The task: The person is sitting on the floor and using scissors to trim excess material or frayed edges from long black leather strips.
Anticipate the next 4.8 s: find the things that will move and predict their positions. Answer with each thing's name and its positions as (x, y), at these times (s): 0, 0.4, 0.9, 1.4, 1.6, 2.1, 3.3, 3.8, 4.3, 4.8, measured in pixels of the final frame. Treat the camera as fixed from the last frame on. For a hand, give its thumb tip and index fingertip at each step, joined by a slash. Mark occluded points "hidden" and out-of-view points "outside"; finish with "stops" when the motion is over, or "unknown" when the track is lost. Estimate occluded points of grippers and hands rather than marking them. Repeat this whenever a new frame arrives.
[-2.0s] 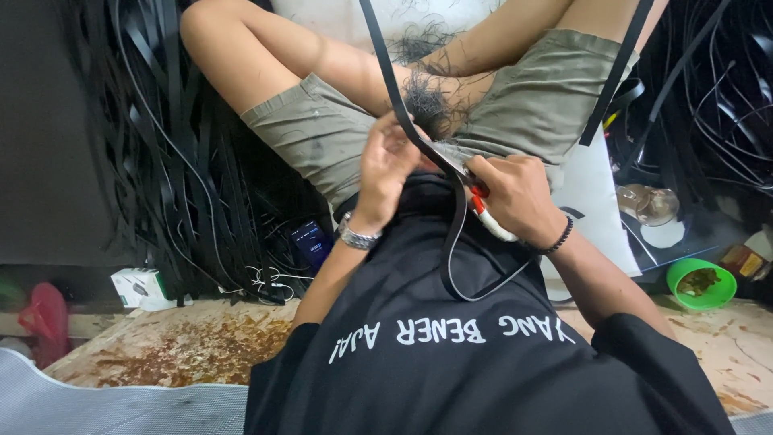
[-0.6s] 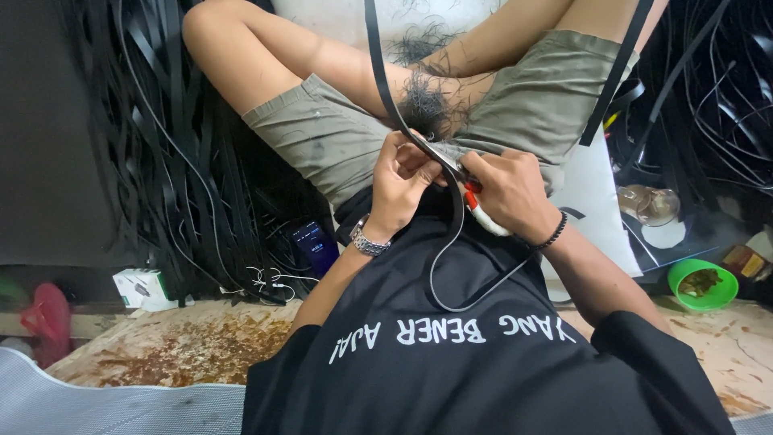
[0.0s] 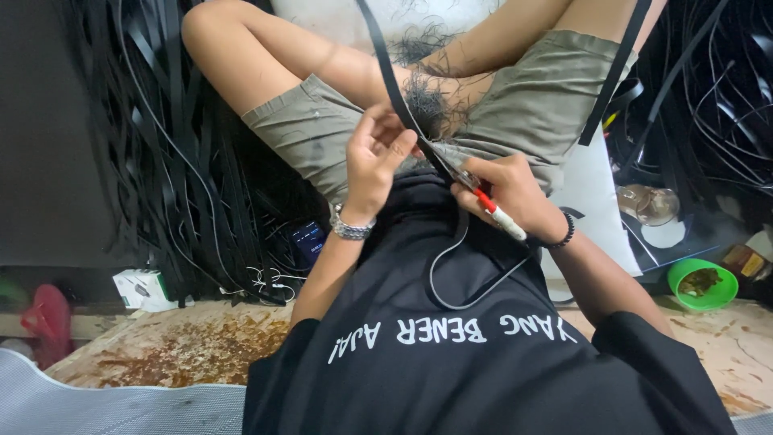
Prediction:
left hand: (413, 134)/(402, 108) (416, 136)/(394, 108) (423, 151)/(400, 119) (439, 162)/(417, 128) (440, 164)/(418, 129) (420, 145)/(406, 112) (425, 149)/(401, 117) (433, 154)/(410, 123) (439, 160)/(418, 130) (414, 140)/(401, 111)
right hand: (455, 189)/(467, 189) (460, 186)/(480, 179) (460, 182)/(472, 174) (460, 180)/(472, 172) (459, 181)/(473, 174) (453, 182)/(461, 179) (462, 176)/(476, 174) (469, 175)/(473, 171) (464, 177)/(473, 172) (454, 179)/(462, 178)

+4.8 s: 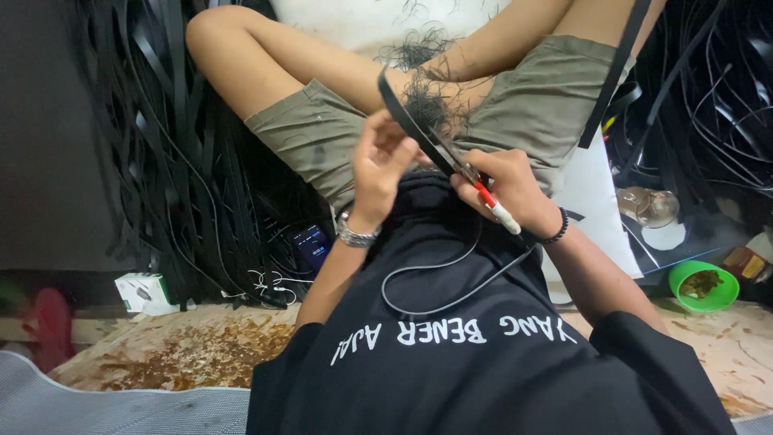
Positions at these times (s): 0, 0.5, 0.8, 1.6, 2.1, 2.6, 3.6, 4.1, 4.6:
red and white handled scissors: (473, 179) (474, 178) (470, 175) (466, 172) (467, 170) (482, 178) (494, 173) (483, 173) (476, 169)
long black leather strip: (437, 157) (421, 143) (427, 146) (433, 150) (434, 153) (444, 154) (451, 141) (447, 149) (449, 158)
left hand: (414, 140)/(401, 111) (388, 127)/(363, 100) (414, 141)/(389, 111) (429, 155)/(407, 120) (436, 160)/(417, 125) (441, 163)/(422, 124) (438, 135)/(416, 111) (439, 148)/(420, 117) (439, 151)/(428, 127)
right hand: (454, 180)/(462, 179) (461, 183)/(478, 171) (456, 175)/(474, 172) (464, 169)/(472, 167) (469, 164)/(469, 162) (454, 176)/(465, 181) (470, 176)/(487, 162) (482, 172)/(482, 163) (479, 171)/(489, 169)

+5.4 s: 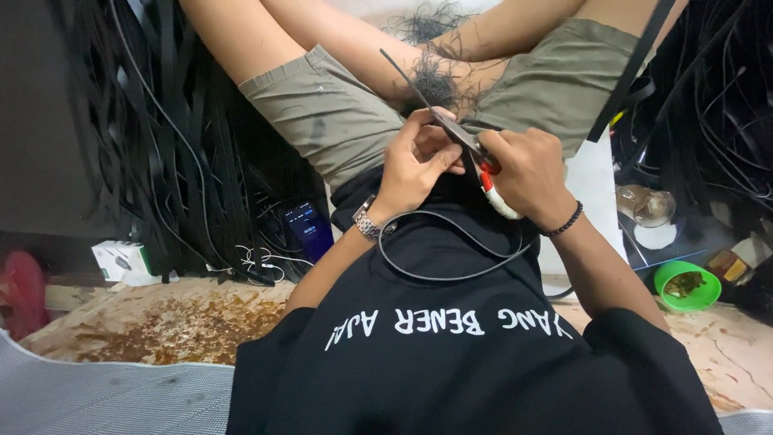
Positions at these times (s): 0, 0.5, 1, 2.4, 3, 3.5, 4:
red and white handled scissors: (479, 157) (500, 152) (503, 152) (478, 154) (474, 167) stops
long black leather strip: (465, 151) (463, 148) (450, 146) (456, 150) (442, 145) (445, 150) (444, 153)
left hand: (459, 147)/(450, 114) (459, 145)/(453, 110) (407, 108)/(392, 73) (447, 136)/(438, 93) (420, 113)/(408, 76) (420, 119)/(413, 102) (423, 126)/(416, 113)
right hand: (488, 157)/(488, 152) (474, 149)/(485, 154) (481, 156)/(488, 159) (468, 150)/(486, 150) (451, 167)/(465, 172) (450, 162)/(475, 158) (455, 158)/(477, 162)

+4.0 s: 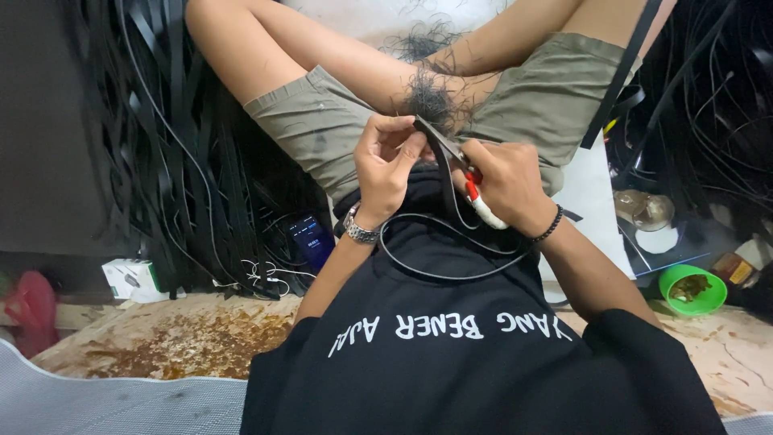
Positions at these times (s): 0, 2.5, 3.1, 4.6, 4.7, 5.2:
red and white handled scissors: (466, 170) (566, 22) (549, 59) (438, 43) stops
long black leather strip: (441, 160) outside outside outside outside outside
left hand: (420, 134)/(413, 121) (338, 5)/outside (397, 28)/(389, 9) (380, 6)/outside (383, 7)/outside (387, 15)/(372, 1)

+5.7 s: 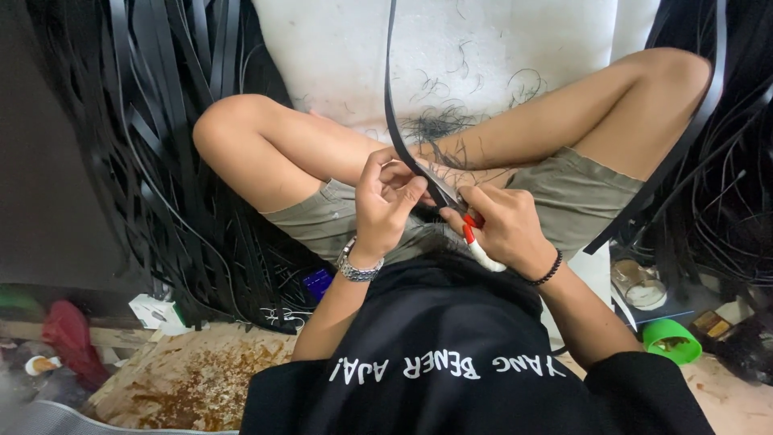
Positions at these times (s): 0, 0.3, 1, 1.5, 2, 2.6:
long black leather strip: (397, 143) (407, 143) (428, 145) (398, 143) (398, 144) (409, 144)
left hand: (422, 180)/(409, 155) (435, 187)/(422, 166) (438, 184)/(432, 166) (413, 168)/(402, 148) (421, 176)/(407, 156) (434, 186)/(421, 167)
right hand: (447, 210)/(460, 199) (450, 213)/(461, 201) (454, 210)/(467, 213) (457, 224)/(470, 213) (455, 220)/(472, 218) (458, 217)/(478, 217)

